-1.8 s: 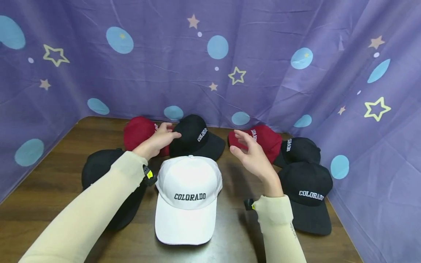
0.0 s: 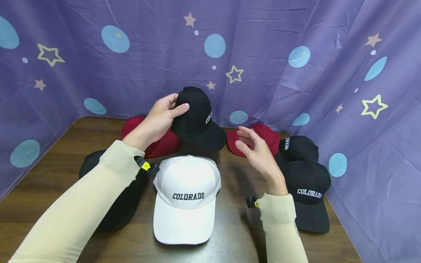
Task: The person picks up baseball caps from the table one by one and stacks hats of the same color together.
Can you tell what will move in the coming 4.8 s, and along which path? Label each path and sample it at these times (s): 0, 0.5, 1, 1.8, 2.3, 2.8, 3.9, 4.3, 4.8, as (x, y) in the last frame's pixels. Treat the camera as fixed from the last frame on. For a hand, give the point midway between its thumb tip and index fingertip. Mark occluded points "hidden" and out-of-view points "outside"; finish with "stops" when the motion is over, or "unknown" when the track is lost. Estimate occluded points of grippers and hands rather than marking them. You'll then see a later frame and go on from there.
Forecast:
black Colorado baseball cap: (197, 119) (204, 134) (206, 160) (205, 179) (207, 177) (196, 178) (149, 185) (124, 184) (100, 185)
left hand: (184, 105) (188, 110) (189, 132) (188, 145) (184, 143) (174, 142) (125, 144) (100, 142) (77, 144)
right hand: (232, 135) (241, 127) (240, 127) (234, 147) (232, 147) (222, 147) (173, 154) (146, 151) (125, 151)

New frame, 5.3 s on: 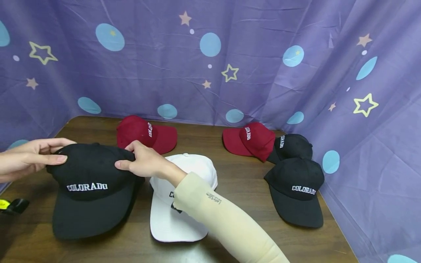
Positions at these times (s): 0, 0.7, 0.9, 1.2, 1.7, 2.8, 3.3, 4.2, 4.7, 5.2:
black Colorado baseball cap: (91, 189) (98, 194) (98, 195) (97, 195) (97, 195) (96, 192) stops
black Colorado baseball cap: (296, 191) (296, 191) (296, 191) (296, 191) (296, 191) (296, 191) (296, 191) (295, 191) (293, 201) (283, 204)
left hand: (68, 151) (76, 159) (78, 158) (80, 159) (81, 160) (97, 139) (144, 140) (198, 162) stops
right hand: (117, 159) (120, 165) (121, 165) (122, 166) (123, 171) (186, 141) (261, 139) (307, 158) (300, 172) (297, 171)

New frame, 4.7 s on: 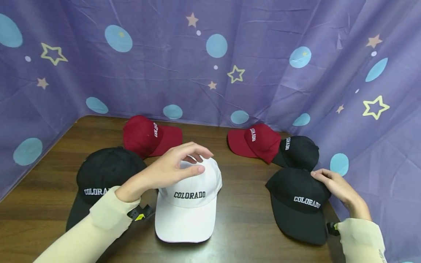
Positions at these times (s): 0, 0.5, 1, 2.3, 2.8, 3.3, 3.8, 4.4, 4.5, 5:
black Colorado baseball cap: (299, 204) (289, 207) (281, 195) (221, 202) (200, 198) (162, 188) (113, 190) (97, 195) (95, 197) (99, 198)
left hand: (203, 164) (204, 163) (209, 164) (208, 174) (185, 160) (143, 137) (99, 138) (83, 151) (83, 154) (87, 158)
right hand: (307, 174) (304, 174) (302, 167) (242, 162) (232, 169) (192, 153) (147, 155) (128, 166) stops

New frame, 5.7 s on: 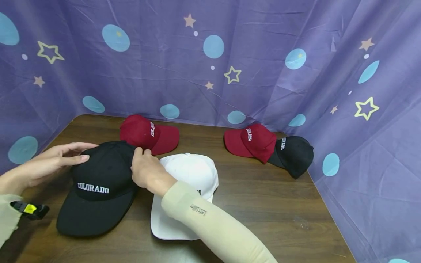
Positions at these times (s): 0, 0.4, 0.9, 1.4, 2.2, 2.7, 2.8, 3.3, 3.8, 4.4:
black Colorado baseball cap: (293, 156) (293, 156) (293, 156) (293, 156) (293, 156) (290, 155) (290, 156) (293, 157) (302, 152) (287, 151)
left hand: (88, 151) (86, 153) (83, 146) (113, 137) (178, 156) (193, 161) (195, 162) (196, 164) (194, 160) (193, 151)
right hand: (129, 165) (128, 160) (171, 144) (246, 135) (305, 145) (299, 154) (297, 154) (302, 150) (317, 142) (313, 129)

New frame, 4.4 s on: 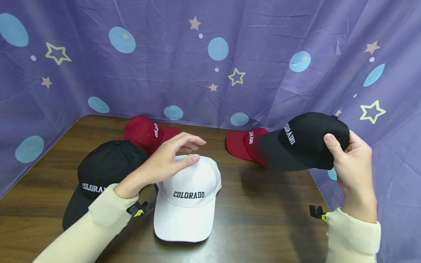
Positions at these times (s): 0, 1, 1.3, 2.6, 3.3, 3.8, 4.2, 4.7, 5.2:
black Colorado baseball cap: (303, 142) (217, 196) (206, 206) (148, 186) (104, 180) (93, 188) (94, 190) (97, 193) (98, 194)
left hand: (197, 151) (199, 144) (195, 161) (129, 149) (86, 137) (80, 145) (84, 152) (87, 154) (87, 154)
right hand: (319, 132) (238, 167) (225, 176) (172, 156) (131, 151) (119, 157) (119, 161) (125, 164) (124, 165)

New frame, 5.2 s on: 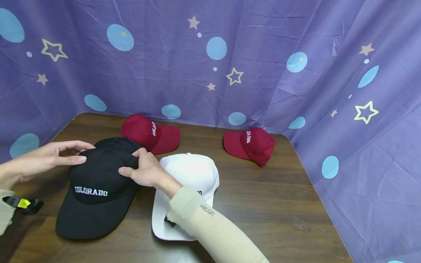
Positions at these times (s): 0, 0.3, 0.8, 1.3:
left hand: (85, 153) (83, 153) (77, 151) (72, 143)
right hand: (123, 163) (123, 164) (124, 164) (136, 153)

